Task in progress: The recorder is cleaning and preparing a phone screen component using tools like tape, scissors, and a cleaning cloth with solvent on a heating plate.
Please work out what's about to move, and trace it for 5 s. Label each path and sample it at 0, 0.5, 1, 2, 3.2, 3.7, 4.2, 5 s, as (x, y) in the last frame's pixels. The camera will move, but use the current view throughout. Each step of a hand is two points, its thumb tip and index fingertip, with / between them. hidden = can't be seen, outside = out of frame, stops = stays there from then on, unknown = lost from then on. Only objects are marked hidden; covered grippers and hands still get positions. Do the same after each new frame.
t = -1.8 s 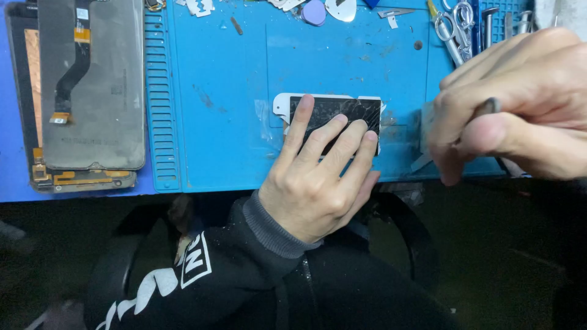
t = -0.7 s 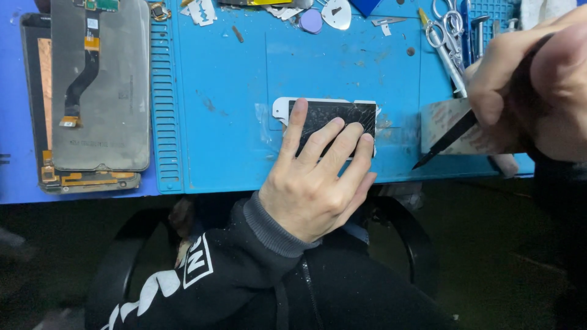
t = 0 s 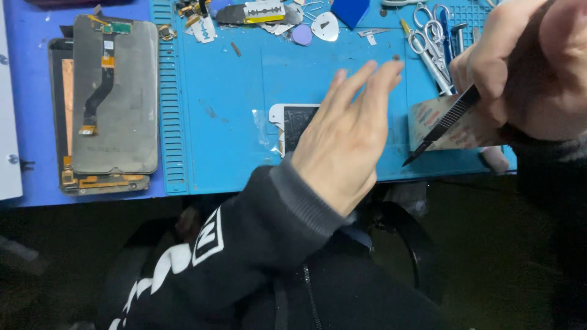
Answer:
roll of clear tape: (453, 125) (453, 125) (478, 119) (517, 110) (502, 128) (501, 134) (480, 139) outside
black tweezers: (452, 116) (458, 117) hidden hidden hidden hidden hidden (468, 87)
left hand: (360, 136)/(393, 67) (390, 121)/(423, 87) (405, 124)/(433, 100) (429, 130)/(480, 59) (448, 127)/(476, 92) (461, 134)/(469, 121) (398, 63)/(407, 44) (340, 200)/(354, 197)
right hand: (577, 6)/(496, 93) outside/(523, 113) outside (467, 168)/(493, 103) (469, 171)/(532, 129) (463, 175)/(530, 143) (489, 183)/(565, 135) outside

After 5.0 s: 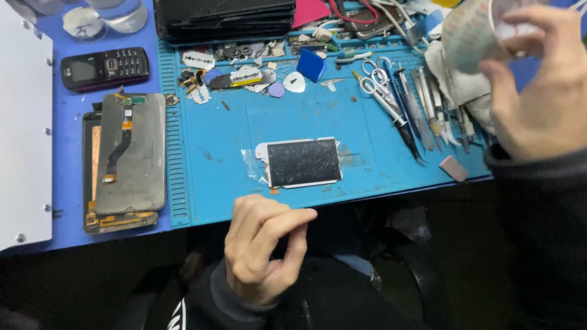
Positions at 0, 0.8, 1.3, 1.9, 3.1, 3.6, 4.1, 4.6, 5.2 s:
cracked phone screen with white bezel: (301, 162) (301, 162) (301, 162) (305, 160) (211, 132) (224, 139) (234, 142) (231, 142) (240, 148)
roll of clear tape: (486, 33) hidden hidden hidden (425, 26) stops
small silver folding scissors: (374, 86) (374, 86) (374, 86) (374, 86) hidden (356, 144) (353, 141) (330, 160) (316, 162)
syringe with yellow tip: (380, 100) (380, 100) (380, 100) (380, 100) (353, 106) (362, 110) stops
left hand: (305, 224)/(311, 216) outside (285, 204)/(283, 158) (296, 179)/(299, 131) (245, 131)/(259, 104) (255, 134)/(251, 111) (260, 133)/(267, 121) (258, 135)/(266, 120) (272, 145)/(271, 133)
right hand: (496, 68)/(518, 14) (430, 106)/(431, 94) (422, 127)/(431, 115) (450, 139)/(458, 128) (377, 93)/(367, 85) (373, 162)/(378, 147) (372, 157)/(364, 137) (328, 185)/(333, 162) (309, 185)/(315, 168)

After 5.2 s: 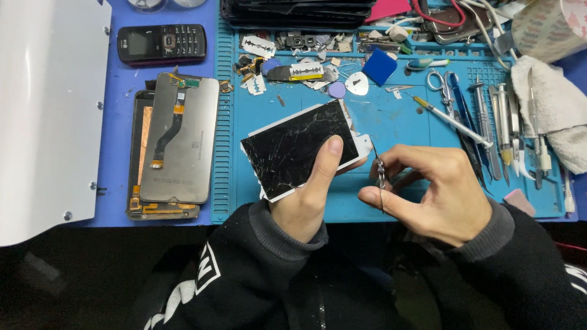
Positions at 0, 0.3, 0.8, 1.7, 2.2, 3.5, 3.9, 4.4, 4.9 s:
cracked phone screen with white bezel: (303, 149) (303, 150) (302, 152) (312, 151) (315, 151) (319, 141) (319, 140) (312, 151) (331, 161)
small silver folding scissors: (381, 172) (381, 171) (387, 169) (409, 180) (405, 181) (401, 184) (399, 182) (421, 203) (409, 180)
left hand: (339, 150)/(337, 135) (339, 149)/(345, 135) (340, 150)/(350, 144) (348, 156)/(343, 136) (351, 158)/(345, 140) (349, 154)/(342, 132) (348, 156)/(342, 132) (348, 157)/(330, 137) (364, 168)/(348, 148)
right hand: (366, 196)/(375, 178) (367, 195)/(374, 176) (380, 193)/(390, 182) (408, 202)/(410, 210) (405, 203)/(407, 211) (395, 212)/(395, 200) (394, 210)/(399, 204) (424, 234)/(419, 222) (407, 203)/(405, 204)

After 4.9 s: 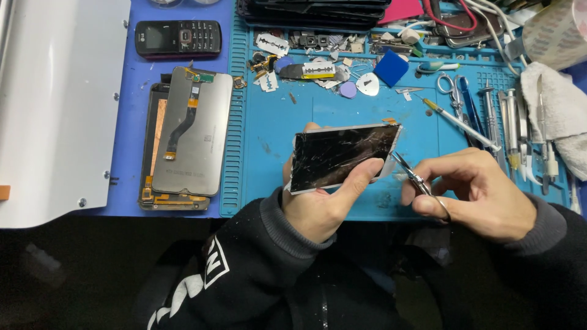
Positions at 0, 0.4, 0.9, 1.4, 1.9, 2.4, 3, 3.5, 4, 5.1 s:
cracked phone screen with white bezel: (343, 158) (334, 143) (338, 142) (341, 147) (345, 151) (351, 163) (353, 144) (365, 148) (354, 147) (338, 169)
small silver folding scissors: (417, 181) (440, 173) (467, 156) (463, 140) (460, 138) (458, 127) (516, 130) (486, 142) (503, 147) (476, 188)
left hand: (375, 166)/(360, 146) (364, 161)/(361, 138) (365, 160)/(356, 127) (363, 164)/(362, 133) (368, 170)/(368, 137) (373, 187)/(373, 146) (370, 164)/(367, 137) (377, 171)/(377, 144) (354, 188)/(330, 125) (372, 247)/(378, 247)
right hand: (414, 204)/(412, 205) (431, 199)/(426, 192) (422, 187)/(441, 144) (410, 163)/(433, 138) (408, 163)/(436, 145) (414, 140)/(445, 127) (455, 153)/(479, 110) (423, 158)/(469, 83) (448, 161)/(470, 110) (415, 198)/(434, 148)

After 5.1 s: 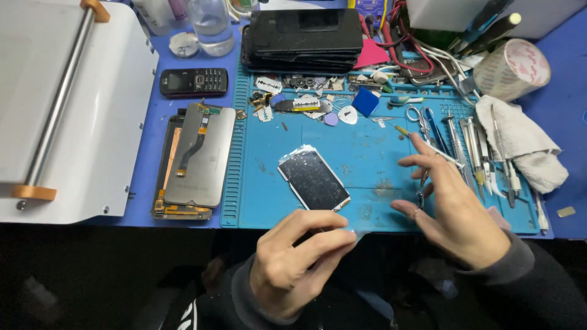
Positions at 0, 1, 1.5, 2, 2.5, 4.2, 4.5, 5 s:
scrap of clear tape: (359, 235) (363, 233) (366, 238) (368, 242) (370, 246) hidden hidden hidden
left hand: (350, 244)/(351, 238) (358, 242)/(357, 237) (362, 240)/(364, 231) (369, 247)/(382, 229) (366, 253)/(369, 229) (380, 299)/(336, 293) (301, 202)/(297, 197) unknown
right hand: (395, 211)/(404, 166) (410, 170)/(430, 163) (365, 248)/(368, 225) (375, 245)/(377, 219) (381, 264)/(390, 262) (411, 308)/(408, 302) (519, 317)/(515, 309) outside

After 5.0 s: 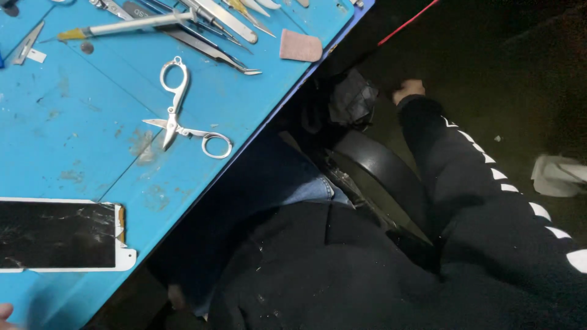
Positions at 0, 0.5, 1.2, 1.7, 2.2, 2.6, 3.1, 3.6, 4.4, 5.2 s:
cracked phone screen with white bezel: (61, 236) (61, 236) (61, 236) (61, 236) (33, 226) (55, 197) (104, 222) (106, 218) (128, 236) (141, 235)
small silver folding scissors: (181, 122) (181, 122) (181, 122) (181, 122) (181, 122) (181, 122) (181, 122) (162, 108) (213, 119) (181, 138)
right hand: (398, 97)/(400, 94) (419, 79)/(412, 69) (404, 62)/(402, 52) (308, 177)/(306, 180) outside (3, 237)/outside (107, 248)/(77, 223) (168, 134)/(106, 109) (204, 165)/(167, 140) (166, 177)/(135, 154)

